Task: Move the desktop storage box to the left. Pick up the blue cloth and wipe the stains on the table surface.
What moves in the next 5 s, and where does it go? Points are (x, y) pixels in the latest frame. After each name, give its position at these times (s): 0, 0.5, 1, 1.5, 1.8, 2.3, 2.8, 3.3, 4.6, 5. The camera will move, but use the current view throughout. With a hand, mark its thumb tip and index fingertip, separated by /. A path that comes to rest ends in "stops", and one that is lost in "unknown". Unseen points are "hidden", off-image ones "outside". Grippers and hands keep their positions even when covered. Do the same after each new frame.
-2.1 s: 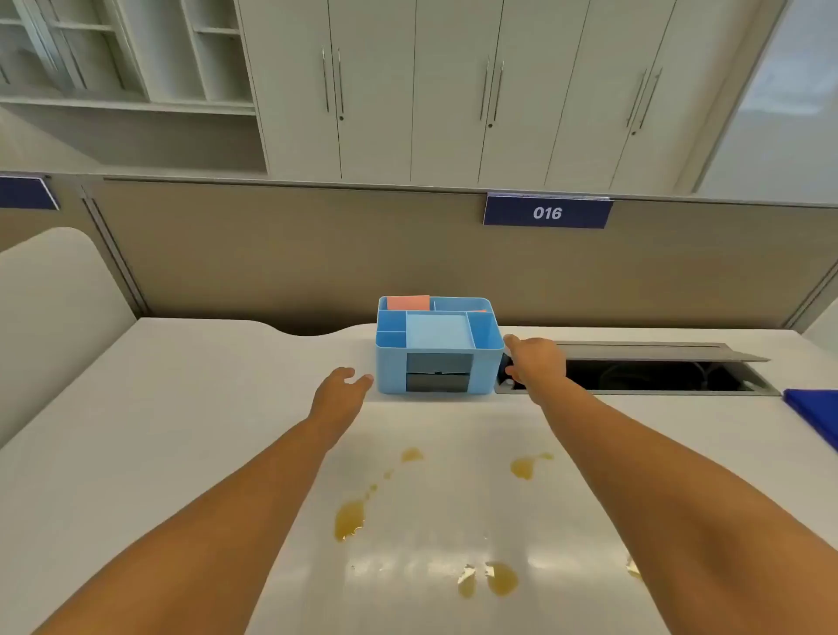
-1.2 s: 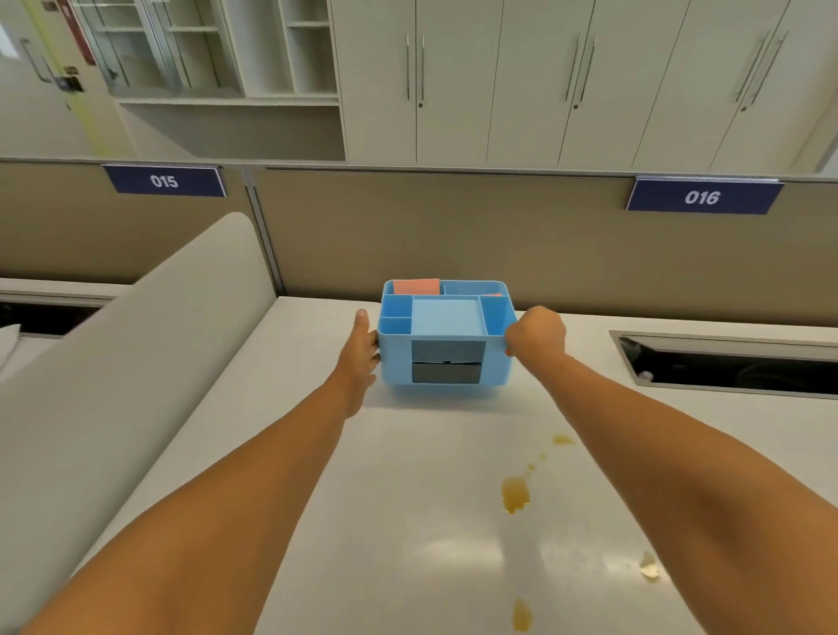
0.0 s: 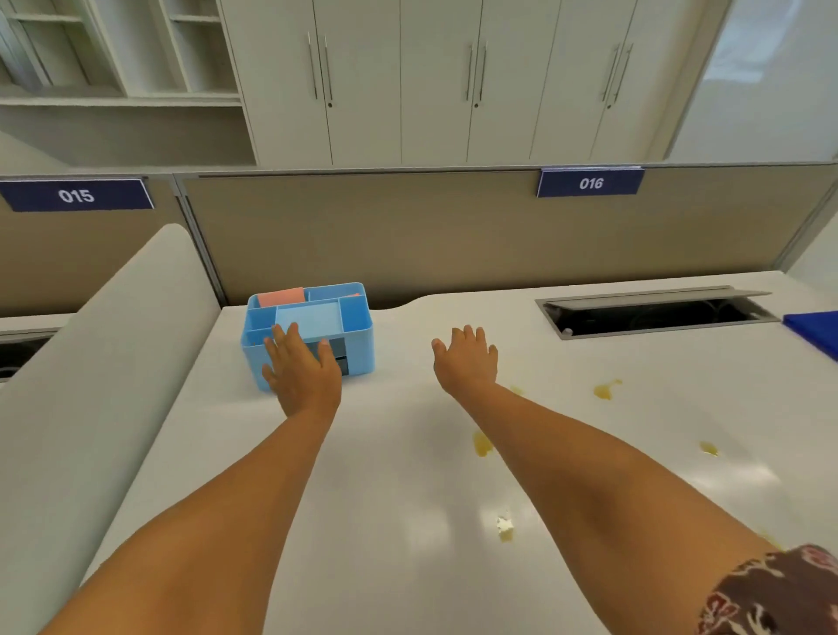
dark blue cloth: (817, 330) (817, 330) (817, 330) (817, 330) (817, 330) (817, 330) outside outside (792, 568) (752, 556)
left hand: (319, 341)/(293, 326) (520, 459)/(496, 427) outside/(759, 598) outside outside outside outside outside (700, 621)/(669, 561) (515, 610)/(498, 559)
right hand: (441, 338)/(456, 331) (610, 443)/(608, 415) (826, 632)/(797, 565) outside outside outside outside outside outside outside

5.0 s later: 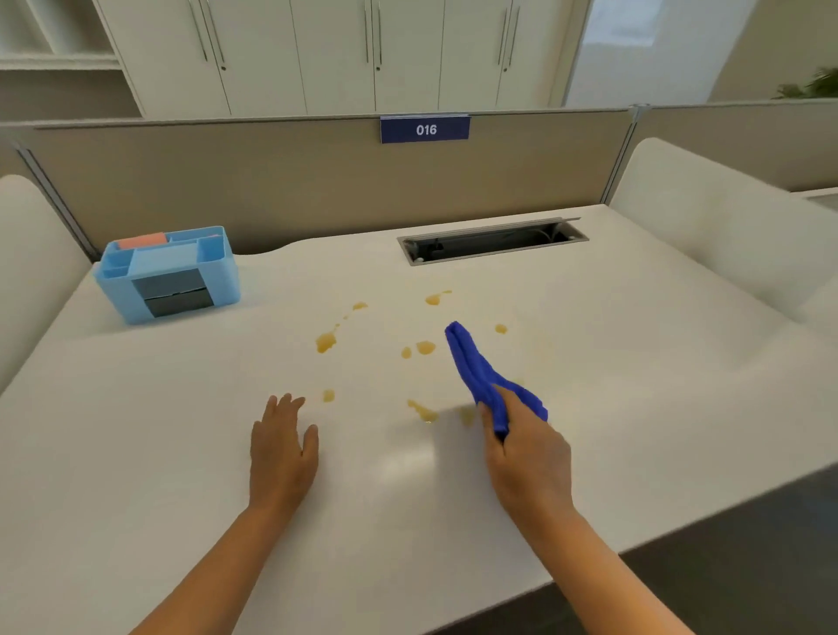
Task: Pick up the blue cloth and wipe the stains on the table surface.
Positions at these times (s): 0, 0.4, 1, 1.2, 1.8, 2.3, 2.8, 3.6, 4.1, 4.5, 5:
dark blue cloth: (492, 382) (412, 510) (419, 504) (495, 481) (456, 438) (518, 405) (559, 421) (419, 484) (345, 419) (331, 379) (351, 330)
left hand: (307, 429)/(301, 401) (298, 433)/(284, 404) (292, 422)/(251, 403) (292, 421)/(251, 406) (296, 421)/(254, 406) (297, 420)/(254, 406) (296, 421)/(254, 407) (278, 402)/(256, 379) (270, 381)/(253, 356) (265, 354)/(242, 337) (275, 347)/(245, 329)
right hand: (488, 405)/(480, 406) (316, 587)/(347, 522) (355, 479)/(391, 426) (444, 453)/(459, 412) (408, 420)/(425, 382) (464, 380)/(494, 357) (511, 399)/(522, 369) (358, 502)/(362, 457) (293, 423)/(291, 384) (281, 381)/(282, 350) (313, 323)/(319, 299)

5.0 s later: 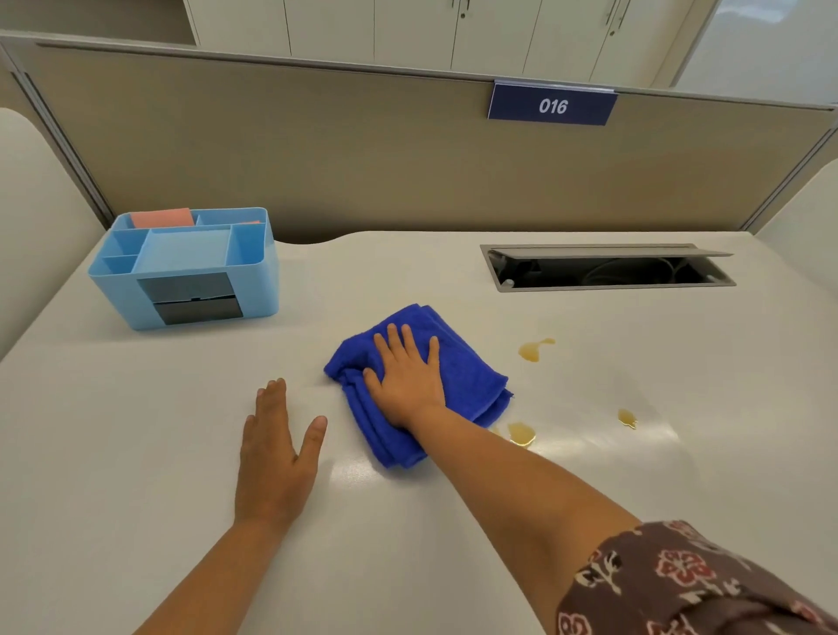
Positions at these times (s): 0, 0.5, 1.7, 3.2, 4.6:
dark blue cloth: (418, 382) (505, 347) (694, 518) (504, 446) outside
left hand: (317, 414)/(280, 376) (319, 416)/(276, 375) (326, 415)/(284, 379) (265, 475)/(215, 446) (258, 475)/(211, 452)
right hand: (368, 367)/(379, 330) (459, 324)/(480, 299) (641, 463)/(676, 440) (435, 426)/(466, 380) outside/(365, 571)

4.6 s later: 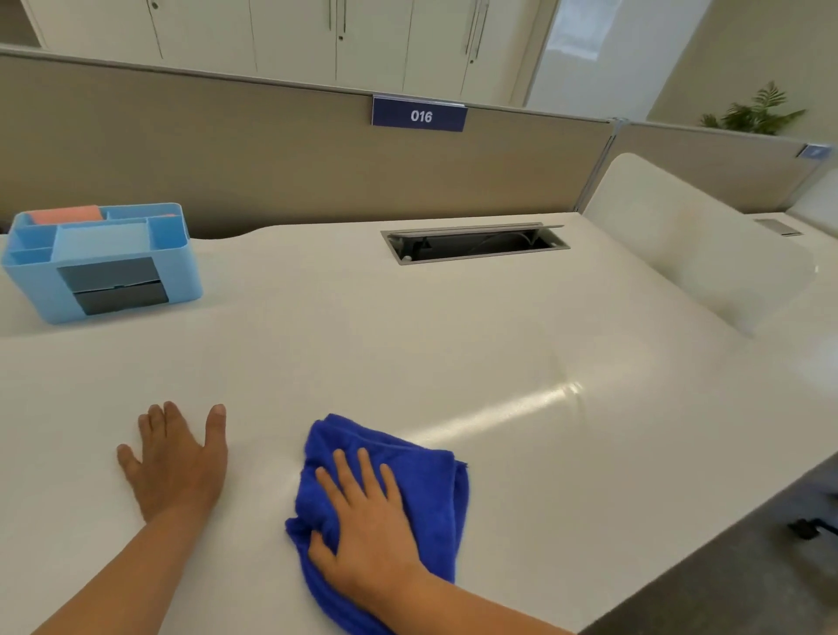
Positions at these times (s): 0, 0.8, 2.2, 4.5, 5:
dark blue cloth: (380, 517) (301, 432) (479, 303) (549, 337) (538, 318)
left hand: (213, 411)/(162, 407) (187, 404)/(148, 385) (228, 372)/(178, 354) (240, 509)/(172, 503) (261, 491)/(174, 494)
right hand: (305, 529)/(317, 460) (237, 450)/(223, 403) (442, 289)/(456, 273) (513, 331)/(515, 305) (502, 312)/(507, 289)

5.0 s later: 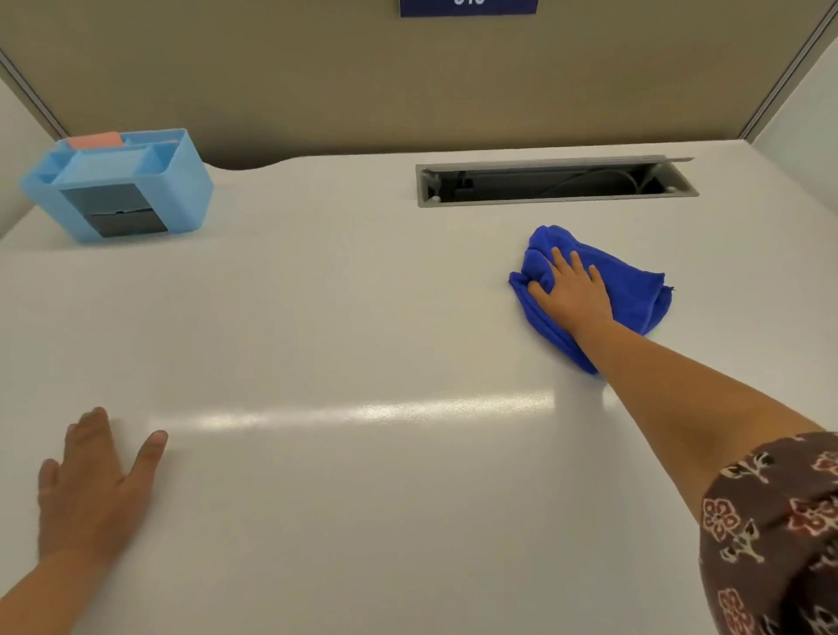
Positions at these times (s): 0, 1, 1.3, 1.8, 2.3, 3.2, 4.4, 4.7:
dark blue cloth: (589, 296) (437, 628) (449, 590) (490, 377) (419, 267) (233, 345) (461, 502) (382, 514)
left hand: (152, 435)/(97, 414) (177, 480)/(140, 425) (197, 438)/(177, 393) (163, 379)/(148, 351) (169, 374)/(140, 341) (139, 374)/(105, 337) (141, 529)/(97, 462) (141, 530)/(94, 457)
right hand: (533, 281)/(553, 249) (351, 568)/(397, 497) (366, 530)/(408, 465) (422, 352)/(449, 311) (354, 257)/(382, 229) (167, 366)/(165, 323) (388, 471)/(407, 414) (301, 482)/(339, 423)

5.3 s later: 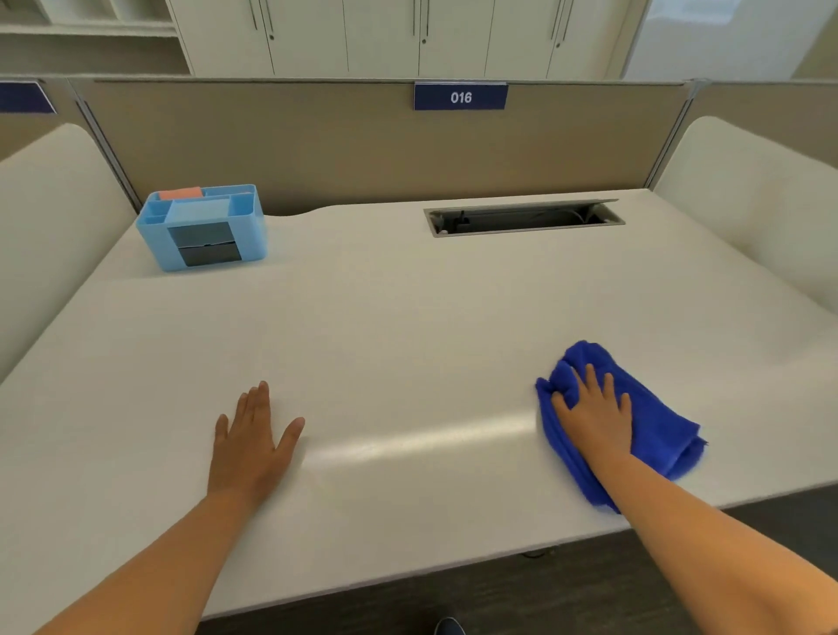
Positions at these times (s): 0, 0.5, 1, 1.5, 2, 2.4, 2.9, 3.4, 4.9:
dark blue cloth: (617, 423) (589, 333) (492, 260) (364, 255) (314, 316) (325, 374) (345, 467) (436, 412) (415, 367)
left hand: (293, 417)/(257, 380) (306, 345)/(273, 318) (310, 331)/(276, 307) (312, 330)/(276, 301) (292, 321)/(250, 301) (272, 376)/(232, 352) (271, 424)/(235, 390) (295, 434)/(264, 398) (268, 306)/(254, 299)
right hand: (557, 394)/(576, 365) (540, 311)/(564, 295) (451, 250)/(470, 236) (323, 258)/(327, 239) (274, 333)/(259, 305) (274, 394)/(264, 358) (289, 494)/(272, 440) (380, 405)/(388, 364) (366, 316)/(376, 304)

